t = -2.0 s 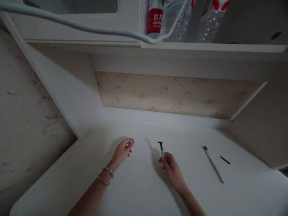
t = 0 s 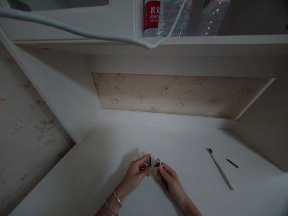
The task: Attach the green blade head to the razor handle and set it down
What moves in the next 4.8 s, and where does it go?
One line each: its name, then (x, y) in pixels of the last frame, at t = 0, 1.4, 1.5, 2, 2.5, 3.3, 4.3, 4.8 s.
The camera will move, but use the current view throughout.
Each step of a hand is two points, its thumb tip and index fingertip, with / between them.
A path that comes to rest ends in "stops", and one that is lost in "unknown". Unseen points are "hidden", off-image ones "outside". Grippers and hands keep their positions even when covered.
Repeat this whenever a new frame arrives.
black and silver razor handle: (163, 173) (167, 174) (168, 173) (168, 175) (167, 174) (161, 168) (155, 174) (157, 174)
green razor blade head: (149, 161) (155, 164) (155, 164) (154, 166) (153, 166) (148, 159) (149, 160) (150, 162)
left hand: (153, 169)/(151, 155) (157, 172)/(156, 161) (158, 172)/(156, 162) (158, 173)/(155, 163) (157, 172)/(153, 162) (151, 164)/(148, 155) (146, 163)/(151, 157) (148, 167)/(152, 158)
right hand: (159, 165)/(155, 169) (158, 167)/(157, 174) (158, 168)/(158, 178) (158, 169)/(159, 180) (158, 168)/(156, 173) (158, 166)/(154, 161) (154, 173)/(148, 168) (156, 173)/(150, 171)

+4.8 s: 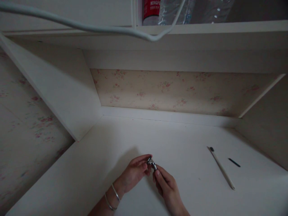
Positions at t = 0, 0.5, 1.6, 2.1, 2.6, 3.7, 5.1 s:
black and silver razor handle: (157, 172) (158, 180) stops
right hand: (156, 171)/(150, 169) (157, 168)/(150, 179) (156, 166)/(154, 178) (156, 166)/(153, 179) (156, 166)/(154, 179) (157, 166)/(155, 180) (156, 167)/(152, 181)

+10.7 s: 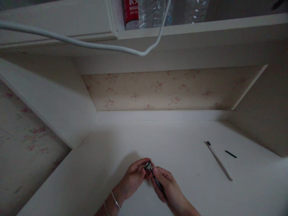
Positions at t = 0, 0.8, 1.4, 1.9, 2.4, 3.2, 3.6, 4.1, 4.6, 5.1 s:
black and silver razor handle: (157, 181) (157, 180) (157, 179) (156, 177) (156, 177) (156, 177) (156, 176) (159, 178) (155, 179) (152, 178)
green razor blade head: (147, 164) (148, 162) (149, 162) (148, 162) (148, 163) (148, 163) (148, 163) (150, 161) (150, 160) (148, 159)
left hand: (145, 170)/(150, 159) (146, 165)/(150, 159) (146, 167)/(149, 158) (145, 167)/(149, 159) (145, 168)/(149, 159) (146, 170)/(151, 160) (148, 169)/(151, 161) (146, 166)/(147, 157) (146, 162)/(149, 160) (145, 161)/(147, 159)

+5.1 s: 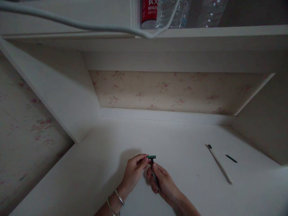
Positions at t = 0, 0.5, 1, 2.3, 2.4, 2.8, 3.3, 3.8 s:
black and silver razor handle: (155, 175) (153, 170) (154, 168) (160, 164) (168, 162) (208, 156) (212, 157) (212, 157)
green razor blade head: (152, 157) (151, 155) (157, 153) (164, 149) (174, 147) (204, 145) (205, 148) (206, 148)
left hand: (149, 158)/(150, 157) (147, 156)/(149, 154) (152, 162)/(155, 160) (152, 162)/(154, 162) (152, 162)/(154, 162) (153, 164)/(155, 163) (154, 165)/(156, 165) (154, 166)/(156, 166)
right hand: (154, 163)/(148, 173) (152, 166)/(148, 161) (154, 164)/(150, 161) (160, 160)/(157, 158) (169, 158)/(165, 156) (206, 156)/(204, 157) (212, 159)/(212, 162) (212, 160)/(212, 162)

